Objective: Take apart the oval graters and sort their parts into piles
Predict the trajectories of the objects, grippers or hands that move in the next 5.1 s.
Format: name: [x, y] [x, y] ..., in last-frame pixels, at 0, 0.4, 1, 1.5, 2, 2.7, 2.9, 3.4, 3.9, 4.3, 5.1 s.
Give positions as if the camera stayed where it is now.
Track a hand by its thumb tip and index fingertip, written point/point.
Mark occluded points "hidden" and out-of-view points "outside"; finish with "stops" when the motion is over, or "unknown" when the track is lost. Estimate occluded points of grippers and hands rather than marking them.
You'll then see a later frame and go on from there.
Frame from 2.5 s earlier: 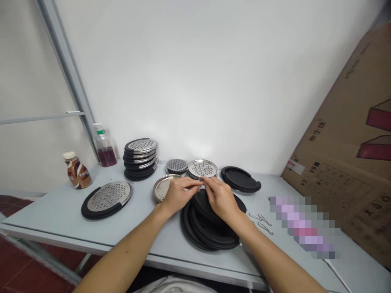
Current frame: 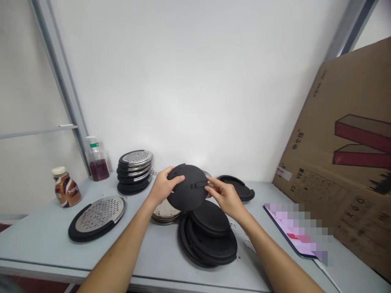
black oval grater base: [188, 187] [186, 191] [194, 190] [189, 191] [196, 190] [195, 201] [196, 203] [202, 215] [196, 198] [206, 221] [206, 224]
small metal ring: [207, 182] [208, 184] [212, 176] [210, 178] [213, 182] [213, 188] [213, 188] [224, 180] [219, 181] [213, 187] [204, 194]
small metal hook: hidden hidden hidden [213, 182] [214, 186] [215, 192] [216, 190] [218, 187] [221, 184] [211, 190] [206, 193]
left hand: [185, 174]/[184, 171] [183, 178]/[183, 176] [188, 178]/[187, 173] [182, 175]/[184, 169] [189, 181]/[187, 175] [189, 182]/[190, 178] [192, 184]/[194, 180] [200, 194]/[203, 191] [186, 182]/[187, 176] [196, 197]/[200, 187] [204, 198]/[203, 197]
right hand: [206, 186]/[203, 177] [212, 189]/[206, 182] [215, 179]/[211, 174] [214, 184]/[211, 182] [214, 181]/[211, 182] [214, 186]/[217, 194] [213, 185]/[213, 191] [222, 176]/[221, 181] [223, 177]/[221, 178] [214, 183]/[212, 184] [208, 186]/[206, 194]

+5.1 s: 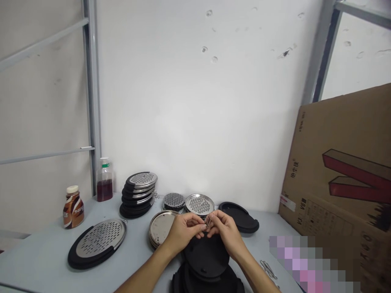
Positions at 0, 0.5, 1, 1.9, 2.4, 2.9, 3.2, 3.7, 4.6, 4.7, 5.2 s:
black oval grater base: [206, 253] [206, 253] [206, 253] [206, 253] [206, 253] [206, 253] [215, 246] [209, 236] [245, 191] [264, 198] [269, 209]
black oval grater base: [223, 244] [223, 244] [223, 244] [223, 244] [223, 244] [223, 244] [223, 244] [223, 244] [223, 244] [223, 244] [214, 238]
small metal hook: [208, 221] [204, 222] [204, 220] [206, 217] [250, 231] hidden hidden hidden hidden hidden hidden
left hand: [206, 226]/[205, 225] [202, 218]/[203, 215] [201, 219]/[200, 217] [203, 223]/[207, 217] [206, 219]/[210, 217] [252, 269]/[264, 270] [204, 243]/[206, 215] [193, 259]/[201, 222] [199, 229]/[200, 219] [200, 232]/[201, 225] [204, 251]/[214, 241]
right hand: [210, 212]/[208, 221] [199, 223]/[194, 214] [206, 219]/[201, 216] [205, 220]/[200, 214] [251, 228]/[247, 229] [253, 244]/[258, 249] [227, 225]/[230, 235] [217, 216]/[214, 218] [252, 202]/[252, 212] [267, 205]/[267, 213] unknown

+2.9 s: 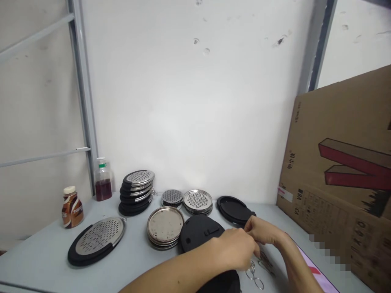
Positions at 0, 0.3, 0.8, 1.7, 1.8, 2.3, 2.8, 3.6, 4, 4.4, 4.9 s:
black oval grater base: [202, 234] [205, 239] [200, 230] [240, 184] [259, 190] [263, 201] [268, 214] stops
black oval grater base: hidden hidden [207, 233] [207, 233] [207, 233] [204, 231] [201, 225] [182, 217] stops
small metal hook: hidden hidden hidden hidden hidden hidden hidden [210, 215] [211, 207] [208, 216] [207, 217]
left hand: [248, 260]/[260, 260] [200, 237]/[202, 210] [189, 252]/[197, 217] [195, 223]/[196, 214] [196, 226]/[197, 219] [200, 244]/[210, 234] [201, 229]/[207, 214] [178, 203]/[179, 199] stops
right hand: [249, 236]/[254, 240] [224, 219]/[227, 228] [213, 210]/[211, 213] [248, 195]/[248, 204] [263, 197]/[263, 205] unknown

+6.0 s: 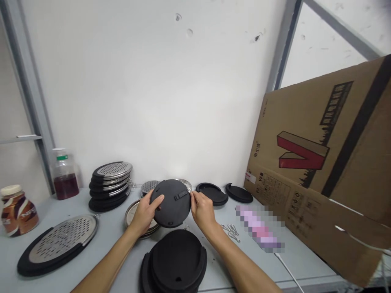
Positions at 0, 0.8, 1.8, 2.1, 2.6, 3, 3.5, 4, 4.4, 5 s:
black oval grater base: [170, 203] [171, 210] [187, 225] [185, 235] stops
small metal ring: [191, 192] [189, 201] [204, 193] [193, 200] [180, 208] [176, 210] [179, 210] [175, 207] stops
small metal hook: hidden [191, 206] [206, 189] [195, 194] [182, 204] [178, 212] [181, 212] [178, 203] stops
left hand: [164, 195]/[165, 191] [164, 200]/[168, 195] [176, 233]/[191, 217] [187, 239]/[193, 228] [182, 211]/[180, 209] [176, 207]/[174, 204] [180, 209]/[179, 209] [176, 206]/[175, 205] [176, 205]/[175, 201] [176, 208]/[175, 208]
right hand: [193, 193]/[188, 197] [191, 199]/[188, 199] [206, 184]/[205, 184] [195, 191]/[193, 191] [183, 204]/[180, 201] [179, 206]/[175, 204] [181, 205]/[180, 202] [182, 205]/[178, 203] stops

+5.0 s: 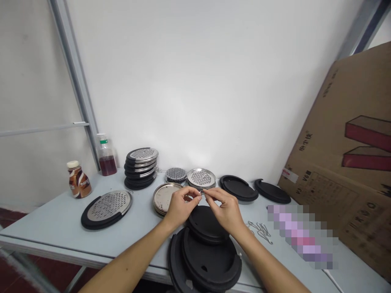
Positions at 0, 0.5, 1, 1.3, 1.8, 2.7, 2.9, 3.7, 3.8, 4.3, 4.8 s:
black oval grater base: [208, 224] [208, 224] [208, 224] [208, 224] [208, 224] [215, 224] [217, 217] [245, 162] [277, 170] [275, 186] [275, 186]
black oval grater base: [210, 258] [210, 258] [210, 258] [210, 258] [210, 258] [210, 258] [210, 258] [210, 258] [210, 258] [210, 229] [190, 182]
small metal hook: [203, 191] [204, 193] [202, 195] [205, 193] [203, 194] [239, 205] hidden hidden hidden hidden hidden
left hand: [201, 197]/[200, 196] [203, 198]/[203, 198] [200, 196]/[201, 202] [201, 199]/[205, 202] [202, 200]/[206, 202] [213, 244]/[219, 226] [206, 228]/[215, 220] [212, 202]/[217, 187] [213, 227]/[216, 212] [207, 244]/[207, 229] [184, 173]/[184, 167]
right hand: [208, 195]/[201, 192] [204, 194]/[202, 191] [204, 198]/[198, 195] [207, 199]/[201, 195] [204, 194]/[198, 193] [240, 208]/[243, 211] [224, 195]/[222, 202] [244, 171]/[242, 175] [273, 175]/[270, 178] [263, 179]/[262, 178] [210, 194]/[208, 179]

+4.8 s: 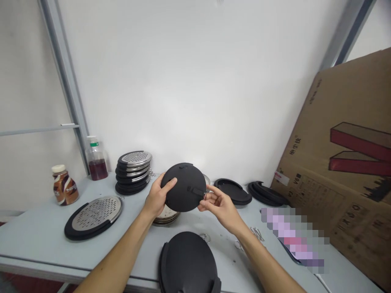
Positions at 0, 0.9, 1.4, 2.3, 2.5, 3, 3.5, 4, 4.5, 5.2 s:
black oval grater base: [183, 187] [191, 187] [187, 188] [188, 193] [189, 194] [188, 193] [196, 202] [198, 257] [195, 245] [195, 245]
metal hook with ring: [206, 194] [213, 183] [209, 184] [210, 197] [211, 197] [210, 194] [232, 181] [217, 186] [204, 201] [197, 197]
left hand: [176, 179]/[177, 172] [184, 185]/[178, 169] [179, 182]/[174, 169] [179, 183]/[182, 176] [180, 184]/[183, 177] [180, 185]/[183, 179] [186, 190]/[189, 179] [200, 289]/[228, 283] [206, 201]/[208, 198] [196, 200]/[196, 198]
right hand: [203, 200]/[202, 184] [215, 189]/[210, 182] [211, 187]/[208, 193] [212, 206]/[210, 183] [209, 207]/[208, 187] [207, 200]/[206, 186] [228, 182]/[231, 176] [219, 187]/[218, 185] [204, 200]/[199, 199] [201, 199]/[199, 189]

